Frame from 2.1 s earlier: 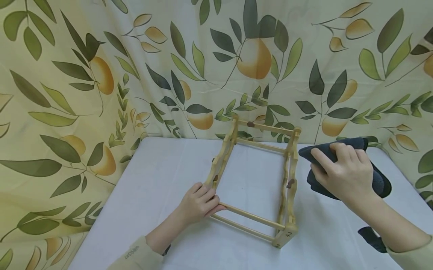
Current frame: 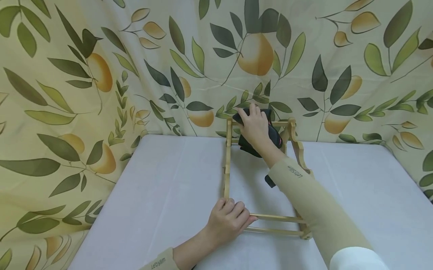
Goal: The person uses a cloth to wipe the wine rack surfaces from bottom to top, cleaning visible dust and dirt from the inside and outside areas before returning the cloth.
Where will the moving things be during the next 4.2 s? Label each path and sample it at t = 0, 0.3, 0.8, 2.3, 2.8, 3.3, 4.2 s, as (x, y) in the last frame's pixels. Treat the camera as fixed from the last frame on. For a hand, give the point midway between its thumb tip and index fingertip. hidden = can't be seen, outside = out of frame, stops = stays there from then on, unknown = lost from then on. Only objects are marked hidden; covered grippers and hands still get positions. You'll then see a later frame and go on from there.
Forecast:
dark cloth with pink stripe: (259, 133) (257, 133) (260, 131) (260, 142) (264, 143) (265, 143) (257, 141)
right hand: (246, 116) (246, 120) (247, 122) (253, 129) (256, 129) (256, 130) (250, 130)

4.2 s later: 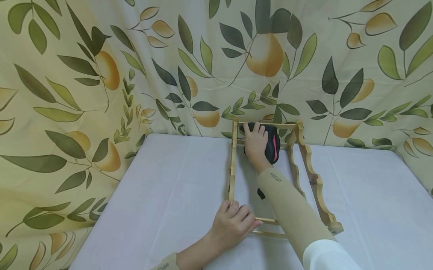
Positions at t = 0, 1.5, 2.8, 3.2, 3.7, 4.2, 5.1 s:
dark cloth with pink stripe: (263, 143) (269, 144) (261, 129) (269, 110) (292, 97) (327, 116) (364, 142)
right hand: (256, 132) (262, 130) (253, 113) (256, 95) (268, 92) (302, 109) (342, 122)

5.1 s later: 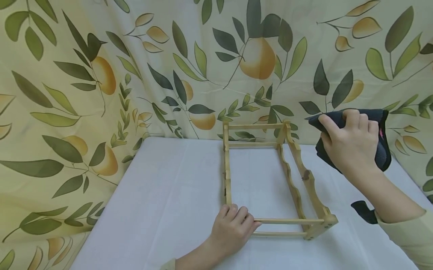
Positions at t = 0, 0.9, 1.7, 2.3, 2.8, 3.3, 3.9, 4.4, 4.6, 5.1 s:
wooden wine rack: (268, 181) (268, 181) (259, 179) (250, 178) (249, 177) (248, 176) (249, 177) (250, 177) (252, 176) (256, 172)
dark cloth with pink stripe: (353, 140) (362, 148) (362, 148) (360, 150) (359, 149) (360, 150) (358, 150) (358, 151) (359, 152) (362, 152)
left hand: (260, 221) (241, 216) (244, 225) (257, 230) (256, 231) (219, 184) (208, 162) (208, 165) (210, 168) (217, 174)
right hand: (331, 121) (342, 128) (342, 128) (342, 128) (341, 129) (342, 129) (339, 131) (337, 133) (339, 132) (342, 133)

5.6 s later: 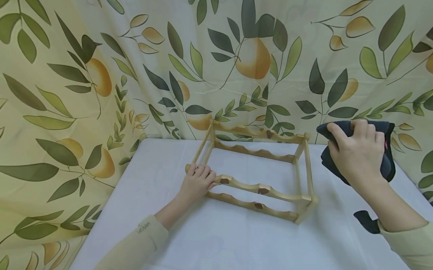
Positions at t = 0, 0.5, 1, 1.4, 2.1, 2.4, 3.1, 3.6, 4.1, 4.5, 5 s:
wooden wine rack: (256, 168) (257, 163) (259, 160) stops
dark cloth with pink stripe: (359, 151) (358, 152) (359, 154) (353, 169) (297, 193) (296, 189) (295, 186) (304, 193) (301, 191) (298, 191) (307, 193)
left hand: (222, 178) (230, 179) (234, 176) (233, 175) (226, 175) stops
right hand: (339, 130) (339, 132) (339, 134) (334, 149) (275, 183) (274, 182) (274, 183) (285, 185) (280, 182) (277, 182) (285, 184)

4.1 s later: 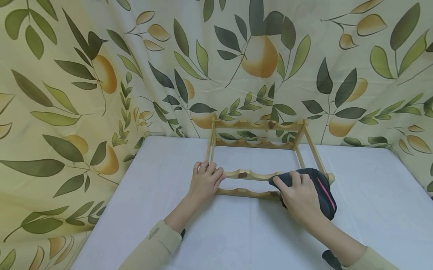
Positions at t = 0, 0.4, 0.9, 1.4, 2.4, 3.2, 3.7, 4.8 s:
dark cloth with pink stripe: (306, 192) (304, 192) (313, 195) (315, 195) (312, 215) (299, 207) (299, 207) (303, 207)
right hand: (286, 182) (283, 182) (290, 185) (288, 185) (289, 207) (275, 199) (274, 198) (280, 195)

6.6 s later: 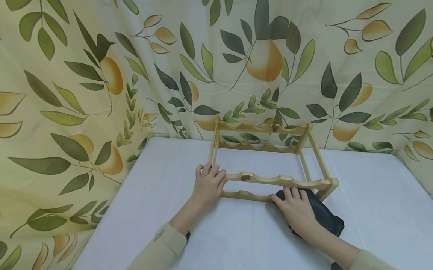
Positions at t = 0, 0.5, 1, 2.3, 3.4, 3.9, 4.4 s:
dark cloth with pink stripe: (309, 212) (311, 213) (300, 215) (269, 182) (279, 187) (283, 185) (283, 185)
right hand: (286, 201) (288, 203) (279, 206) (244, 183) (258, 184) stops

